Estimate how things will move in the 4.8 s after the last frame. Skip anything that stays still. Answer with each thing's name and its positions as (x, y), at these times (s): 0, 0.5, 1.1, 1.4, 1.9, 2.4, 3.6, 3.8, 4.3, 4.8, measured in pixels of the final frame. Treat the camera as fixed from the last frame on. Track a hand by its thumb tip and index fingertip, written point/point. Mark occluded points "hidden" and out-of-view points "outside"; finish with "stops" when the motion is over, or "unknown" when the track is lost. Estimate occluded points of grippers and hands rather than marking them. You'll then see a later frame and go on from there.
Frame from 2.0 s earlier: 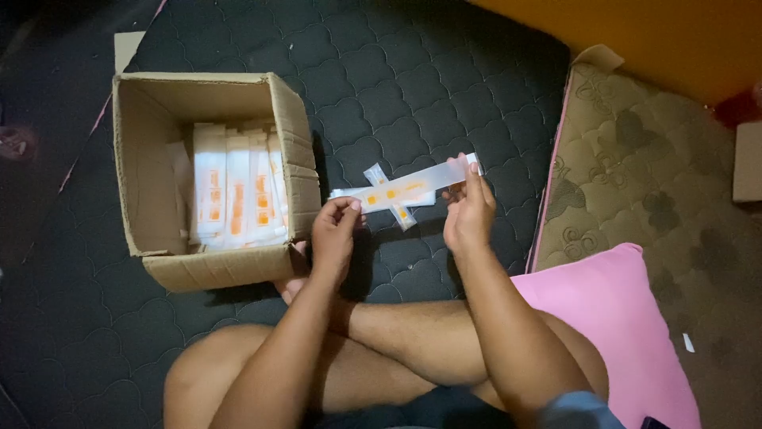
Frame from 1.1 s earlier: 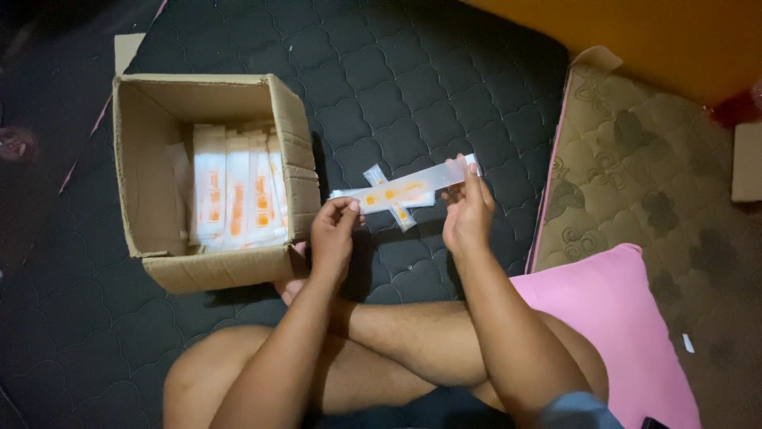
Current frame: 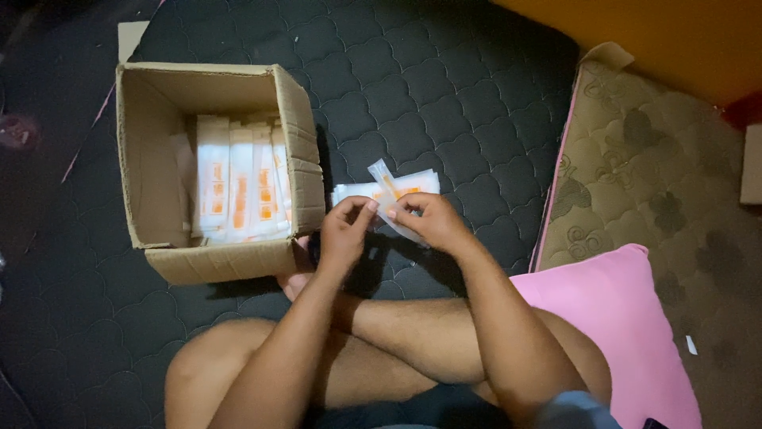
translucent plastic sleeve with orange print: (398, 223) (405, 213) (405, 212) (405, 212) (404, 213) (397, 225) (420, 187) (417, 187) stops
left hand: (373, 205)/(376, 207) (346, 193)/(351, 194) (346, 194)/(351, 195) (346, 194)/(352, 195) (346, 194)/(352, 194) (341, 192)/(354, 188) (372, 214)/(373, 210) (371, 211)/(371, 209) (370, 210)/(370, 208) (365, 204)/(358, 193)
right hand: (392, 216)/(396, 218) (435, 231)/(437, 230) (432, 231)/(434, 231) (432, 232)/(434, 231) (432, 232)/(434, 232) (411, 247)/(408, 245) (487, 159)/(474, 150) (482, 158)/(471, 151) (473, 162)/(469, 154) (472, 162)/(468, 155)

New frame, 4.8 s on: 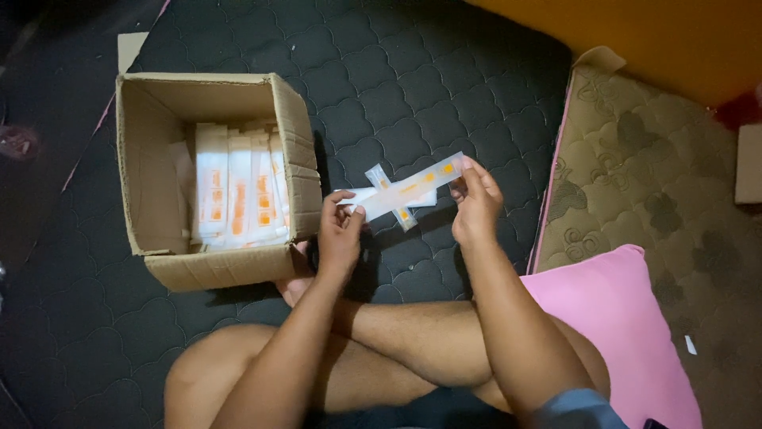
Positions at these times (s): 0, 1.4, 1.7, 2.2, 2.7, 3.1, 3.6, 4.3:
translucent plastic sleeve with orange print: (408, 189) (402, 191) (396, 191) (396, 191) (396, 191) (383, 204) (386, 202) (369, 223)
left hand: (362, 209)/(355, 198) (351, 202)/(360, 203) (347, 201)/(356, 203) (346, 201)/(355, 203) (346, 201)/(354, 203) (357, 203)/(357, 197) (374, 210)/(374, 204) (349, 199)/(353, 198)
right hand: (468, 166)/(464, 159) (420, 188)/(407, 172) (459, 172)/(444, 154) (460, 173)/(444, 154) (458, 173)/(443, 155) (430, 178)/(444, 154) (389, 203)/(385, 206) (390, 273)/(400, 265)

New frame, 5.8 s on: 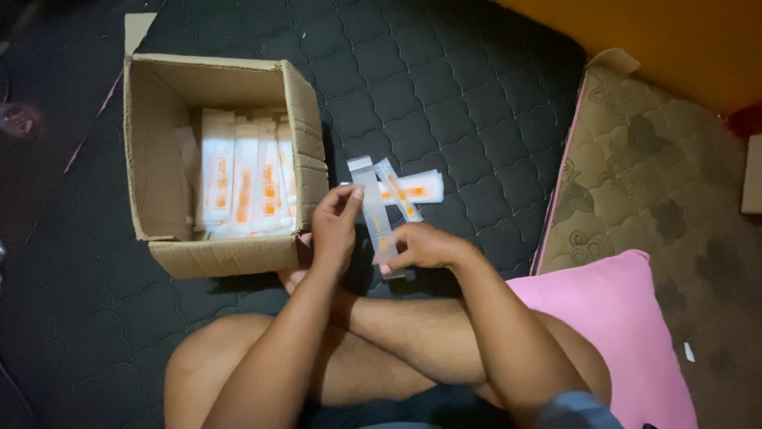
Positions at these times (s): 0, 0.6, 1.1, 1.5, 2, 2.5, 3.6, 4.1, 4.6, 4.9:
translucent plastic sleeve with orange print: (376, 218) (425, 192) (419, 184) (416, 185) (416, 184) (416, 184) (391, 206) (381, 223) (384, 241) (384, 240)
left hand: (359, 192)/(363, 189) (387, 211)/(388, 208) (355, 198)/(358, 198) (351, 197)/(354, 195) (352, 197)/(354, 195) (350, 197)/(354, 195) (375, 201)/(376, 196) (358, 192)/(361, 193) stops
right hand: (385, 272)/(380, 261) (402, 196)/(398, 188) (461, 170)/(448, 158) (467, 167)/(451, 157) (468, 167)/(451, 157) (467, 167)/(451, 159) (392, 202)/(393, 201) (388, 238)/(390, 240) (398, 276)/(397, 272) (397, 276)/(396, 273)

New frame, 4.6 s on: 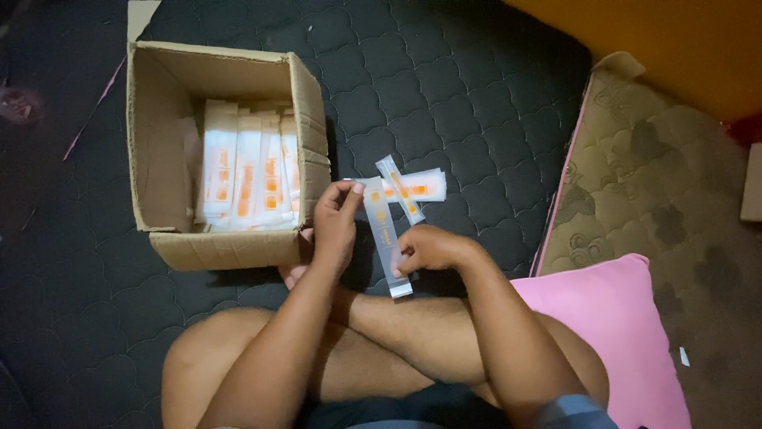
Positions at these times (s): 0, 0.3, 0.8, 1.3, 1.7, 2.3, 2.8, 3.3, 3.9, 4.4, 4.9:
translucent plastic sleeve with orange print: (387, 238) (387, 238) (387, 238) (386, 238) (410, 185) (441, 178) (431, 180) (421, 179) (420, 179) (417, 179) (420, 171)
left hand: (359, 186)/(364, 188) (359, 187)/(364, 188) (359, 187)/(364, 187) (359, 186)/(364, 187) (352, 186)/(364, 184) (382, 205)/(377, 204) (371, 199)/(368, 198) (365, 197)/(363, 197) (363, 196)/(362, 195) stops
right hand: (400, 275)/(399, 270) (400, 274)/(398, 271) (400, 275)/(399, 271) (398, 277)/(399, 270) (382, 223)/(380, 216) (398, 199)/(395, 195) (419, 187)/(412, 187) (480, 166)/(463, 171) (478, 166)/(462, 170) (473, 166)/(459, 170) (487, 171)/(452, 169)

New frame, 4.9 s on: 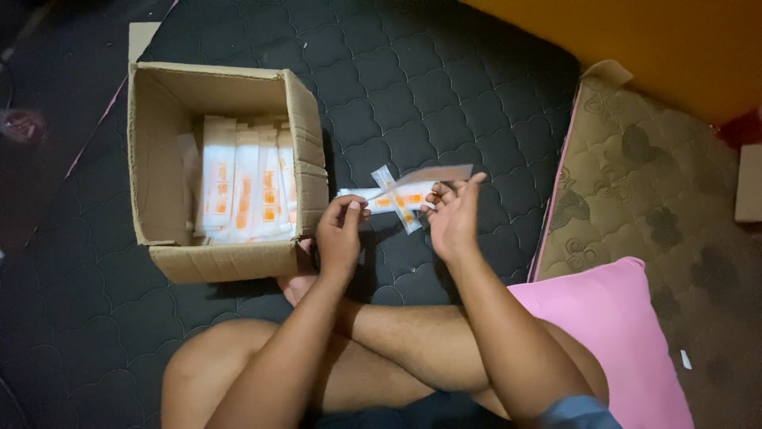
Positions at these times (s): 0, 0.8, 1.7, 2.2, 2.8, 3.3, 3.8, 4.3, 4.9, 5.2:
translucent plastic sleeve with orange print: (414, 180) (410, 189) (404, 191) (405, 191) (404, 191) (385, 208) (393, 213) (378, 231) stops
left hand: (356, 202)/(362, 201) (361, 207)/(354, 196) (357, 207)/(351, 195) (357, 206)/(350, 194) (356, 206)/(349, 194) (363, 206)/(357, 187) (375, 210)/(377, 206) (357, 199)/(361, 202) stops
right hand: (480, 178)/(446, 177) (421, 191)/(414, 191) (465, 175)/(445, 167) (465, 175)/(445, 167) (464, 175)/(445, 169) (425, 187)/(429, 167) (390, 210)/(389, 219) (383, 245)/(388, 249) (396, 287)/(393, 281) (397, 288)/(392, 281)

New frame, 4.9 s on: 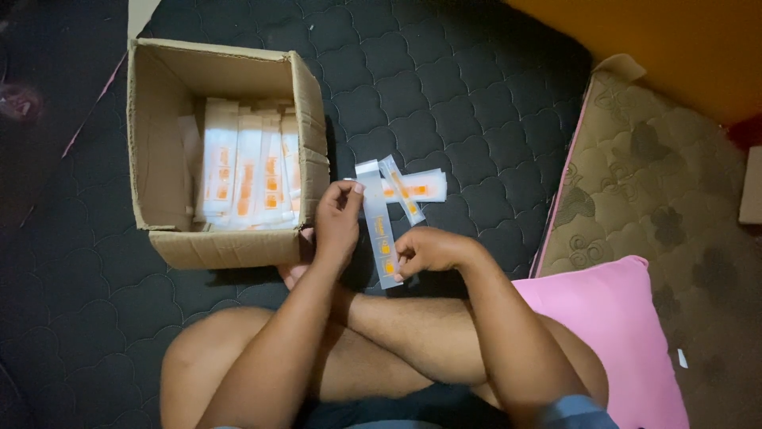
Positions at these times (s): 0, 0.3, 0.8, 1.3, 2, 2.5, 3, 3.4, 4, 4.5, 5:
translucent plastic sleeve with orange print: (380, 224) (380, 224) (380, 224) (380, 224) (428, 184) (432, 179) (425, 179) stops
left hand: (359, 188)/(363, 191) (358, 187)/(362, 190) (359, 188)/(363, 190) (359, 187)/(364, 190) (379, 200)/(384, 202) (374, 197)/(376, 199) (363, 194)/(369, 194) stops
right hand: (400, 279)/(396, 272) (401, 279)/(395, 273) (402, 280)/(396, 272) (394, 277)/(392, 269) (402, 196)/(399, 180) (438, 179)/(425, 169) (480, 168)/(463, 153) stops

